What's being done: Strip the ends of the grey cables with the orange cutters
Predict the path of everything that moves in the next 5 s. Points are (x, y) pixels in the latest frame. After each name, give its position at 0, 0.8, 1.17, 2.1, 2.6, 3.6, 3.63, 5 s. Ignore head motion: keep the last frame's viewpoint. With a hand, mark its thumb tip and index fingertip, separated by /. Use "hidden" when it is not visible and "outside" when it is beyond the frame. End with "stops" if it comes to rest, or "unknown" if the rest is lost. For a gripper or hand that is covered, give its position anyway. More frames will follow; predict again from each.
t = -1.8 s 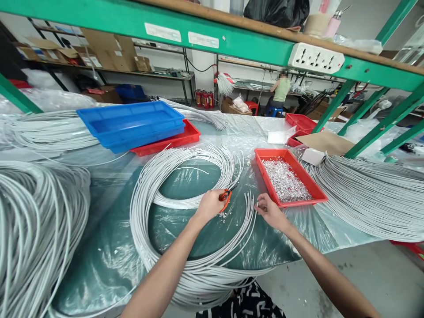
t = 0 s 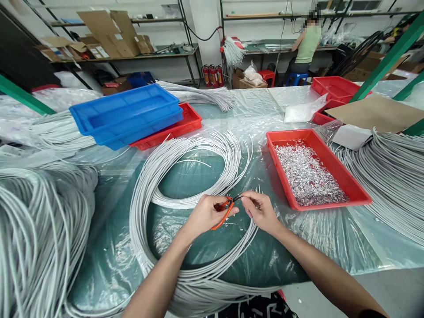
grey cable: (254, 231) (255, 232) (256, 229) (256, 231) (256, 230) (254, 234) (254, 234) (251, 245)
left hand: (236, 210)/(219, 215) (236, 210)/(218, 214) (236, 211)/(217, 215) (236, 215)/(218, 218) (236, 213)/(220, 217) (238, 216)/(220, 220) (238, 216)/(219, 220) (239, 213)/(237, 211)
right hand: (242, 197)/(238, 203) (242, 198)/(238, 204) (243, 196)/(239, 204) (244, 199)/(242, 210) (241, 202)/(245, 209) (239, 205)/(246, 212) (240, 204)/(246, 212) (238, 208)/(237, 219)

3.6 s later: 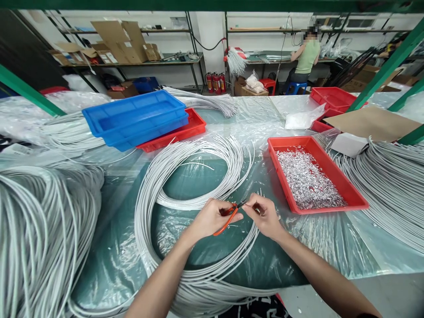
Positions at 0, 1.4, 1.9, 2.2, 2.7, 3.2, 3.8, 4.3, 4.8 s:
grey cable: (256, 234) (254, 245) (254, 246) (254, 245) (253, 246) (253, 245) (254, 244) (252, 246) (254, 241)
left hand: (241, 217)/(223, 220) (242, 214)/(240, 212) (234, 214)/(236, 215) (228, 217)/(225, 219) (227, 217)/(223, 219) (235, 212)/(233, 216) (237, 214)/(236, 213) (237, 216)/(235, 216) (240, 210)/(235, 214)
right hand: (243, 205)/(249, 213) (241, 209)/(240, 220) (240, 210)/(241, 221) (239, 211)/(239, 218) (237, 212)/(238, 218) (239, 210)/(238, 216) (239, 209)/(240, 220) (240, 212)/(238, 219) (246, 204)/(243, 215)

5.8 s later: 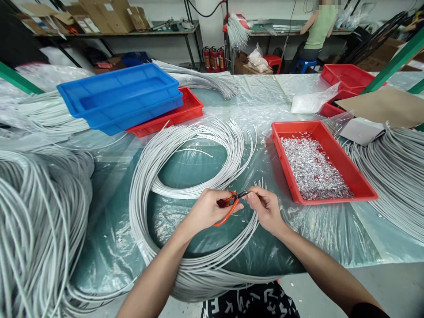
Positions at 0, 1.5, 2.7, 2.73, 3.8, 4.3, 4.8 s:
grey cable: (255, 229) (260, 234) (258, 238) (258, 238) (253, 236) stops
left hand: (240, 208)/(222, 210) (242, 211)/(222, 214) (241, 204)/(239, 199) (241, 205)/(239, 200) (236, 203)/(234, 202) (235, 204)/(234, 203) (238, 203)/(238, 201)
right hand: (249, 193)/(243, 201) (248, 197)/(252, 205) (246, 197)/(248, 214) (245, 197)/(246, 214) (239, 198)/(237, 200) (240, 197)/(239, 204) (242, 194)/(241, 206)

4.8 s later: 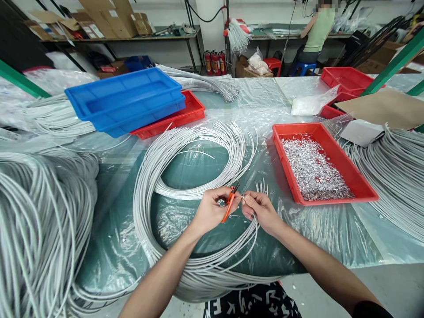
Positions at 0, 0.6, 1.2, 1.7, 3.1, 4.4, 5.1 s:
grey cable: (256, 234) (256, 234) (257, 237) (257, 239) (257, 234) (257, 233) (262, 221)
left hand: (241, 203)/(241, 201) (241, 203)/(238, 203) (240, 205)/(234, 208) (244, 206)/(242, 203) (243, 202)/(239, 201) (240, 197)/(234, 204) (232, 198)/(228, 202)
right hand: (244, 195)/(243, 206) (243, 196)/(244, 209) (243, 198)/(245, 211) (245, 197)/(255, 214) (242, 200)/(246, 206) (244, 207)/(236, 200) (248, 196)/(244, 187)

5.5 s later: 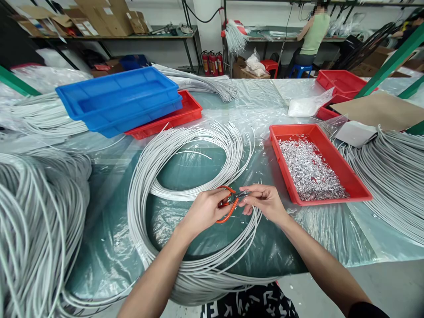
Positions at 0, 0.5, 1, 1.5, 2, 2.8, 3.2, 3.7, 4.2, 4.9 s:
orange-handled cutters: (231, 201) (230, 202) (228, 199) (229, 200) (229, 200) (226, 205) (227, 206) (225, 205) (221, 204) (220, 203)
grey cable: (258, 223) (258, 223) (259, 223) (258, 223) (258, 223) (253, 232) stops
left hand: (233, 202)/(225, 209) (235, 205)/(225, 214) (235, 204)/(223, 210) (231, 202)/(224, 209) (231, 203)/(223, 212) (241, 209)/(240, 203) (241, 208)/(240, 204) (241, 207)/(236, 208) (238, 204)/(232, 205) (238, 201)/(230, 208)
right hand: (243, 199)/(239, 190) (243, 200)/(239, 190) (245, 199)/(241, 188) (243, 200)/(244, 195) (242, 201)/(247, 200) (239, 206)/(234, 187) (238, 205)/(233, 186) (238, 206)/(231, 192) (237, 202)/(229, 213) (237, 204)/(231, 212)

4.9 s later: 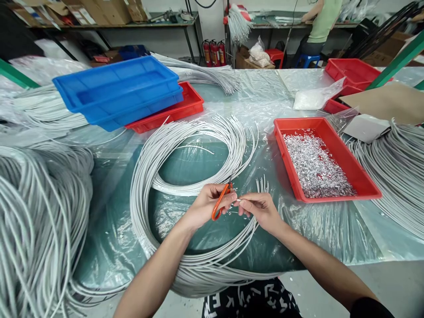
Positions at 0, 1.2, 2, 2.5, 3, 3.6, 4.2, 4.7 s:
orange-handled cutters: (223, 199) (217, 192) (229, 196) (229, 196) (229, 196) (229, 197) (225, 198) (223, 199)
grey cable: (255, 229) (257, 227) (260, 222) (260, 222) (260, 222) (260, 222) (260, 222) (256, 227)
left hand: (241, 198)/(233, 205) (234, 190)/(227, 194) (230, 198)/(227, 202) (232, 197)/(228, 204) (233, 198)/(228, 204) (231, 197)/(227, 205) (236, 200)/(233, 202) (240, 201)/(237, 202)
right hand: (240, 201)/(233, 208) (244, 207)/(235, 195) (246, 197)/(241, 190) (246, 197)/(240, 190) (245, 197)/(240, 192) (246, 197)/(240, 190) (246, 198)/(240, 179) (239, 204)/(235, 183)

